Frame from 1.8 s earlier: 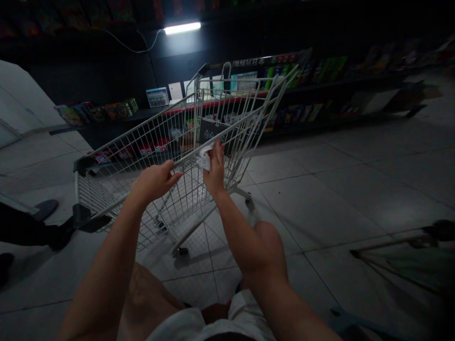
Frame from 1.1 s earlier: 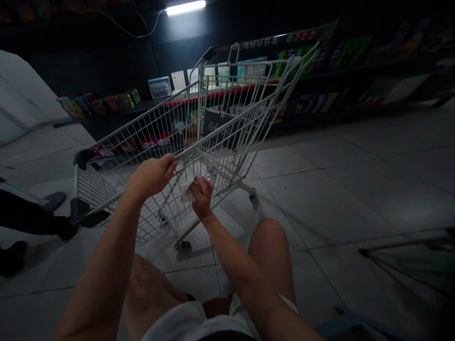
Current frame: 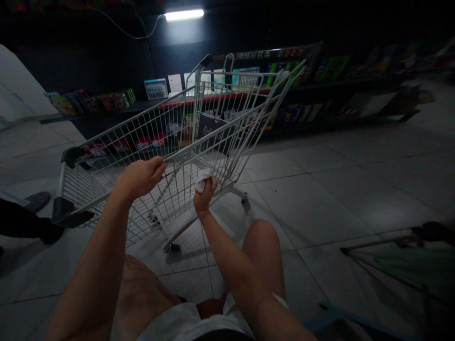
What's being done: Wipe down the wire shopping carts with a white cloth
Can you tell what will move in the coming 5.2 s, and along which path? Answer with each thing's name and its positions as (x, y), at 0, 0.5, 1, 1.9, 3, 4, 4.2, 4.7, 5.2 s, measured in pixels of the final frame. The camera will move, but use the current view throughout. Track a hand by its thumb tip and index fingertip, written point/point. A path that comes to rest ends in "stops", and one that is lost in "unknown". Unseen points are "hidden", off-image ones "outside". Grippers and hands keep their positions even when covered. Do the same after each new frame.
wire shopping cart: (179, 155) (169, 158) (163, 162) (147, 166) (123, 179) (104, 186) (101, 186) (100, 189) (91, 195)
white cloth: (203, 180) (226, 166) (210, 146) (257, 99) (214, 134) (195, 144) (183, 201) (181, 217) (183, 194)
left hand: (166, 166)/(162, 173) (152, 171)/(147, 180) (133, 179)/(131, 187) (182, 146)/(175, 155) (174, 146)/(166, 148) (178, 146)/(165, 153) (178, 146)/(164, 153) (179, 147)/(167, 153) (172, 145)/(164, 154)
right hand: (202, 182)/(204, 172) (222, 173)/(225, 162) (207, 156)/(206, 145) (253, 111)/(249, 98) (214, 138)/(209, 127) (193, 153)/(189, 141) (182, 206)/(179, 199) (180, 221)/(177, 212) (185, 182)/(183, 175)

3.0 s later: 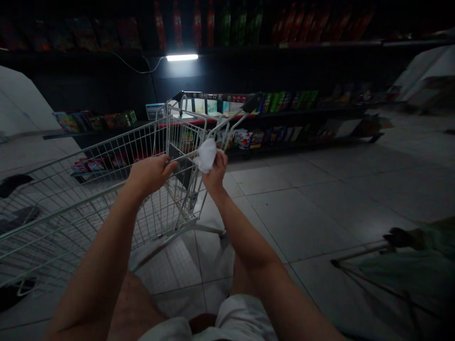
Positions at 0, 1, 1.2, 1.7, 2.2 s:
wire shopping cart: (132, 189) (116, 195) (114, 195) (113, 198) (106, 202)
white cloth: (207, 154) (192, 162) (180, 213) (178, 229) (181, 205)
right hand: (207, 157)/(203, 149) (190, 169)/(186, 160) (179, 217)/(176, 211) (176, 233)/(174, 224) (183, 194)/(180, 188)

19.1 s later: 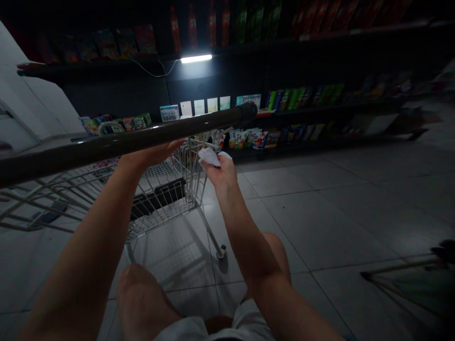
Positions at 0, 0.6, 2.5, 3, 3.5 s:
wire shopping cart: (139, 185) (136, 186) (131, 193) (140, 186) (147, 183)
white cloth: (212, 157) (204, 151) (257, 125) (222, 144) (227, 144)
left hand: (182, 141)/(183, 140) (180, 142)/(184, 136) (172, 169)/(167, 141) (203, 168)/(203, 156) (198, 173)/(197, 146)
right hand: (211, 155)/(216, 151) (203, 161)/(197, 153) (245, 136)/(252, 128) (200, 159)/(202, 151) (211, 156)/(212, 151)

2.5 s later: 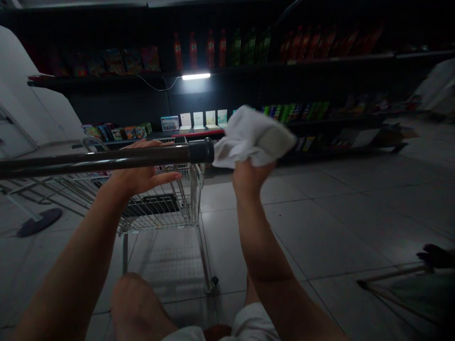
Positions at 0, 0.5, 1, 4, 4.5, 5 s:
wire shopping cart: (142, 194) (149, 189) (156, 186) stops
white cloth: (252, 138) (223, 153) (227, 154) (176, 201) (183, 159) (191, 161)
left hand: (180, 174)/(175, 150) (206, 174)/(206, 164) (202, 178)/(201, 155) (127, 187)/(120, 179) (116, 190)/(108, 181) (145, 185)/(141, 171)
right hand: (243, 147)/(249, 141) (204, 166)/(205, 159) (213, 164)/(214, 159) (174, 206)/(170, 198) (181, 171)/(173, 161) (189, 166)/(184, 155)

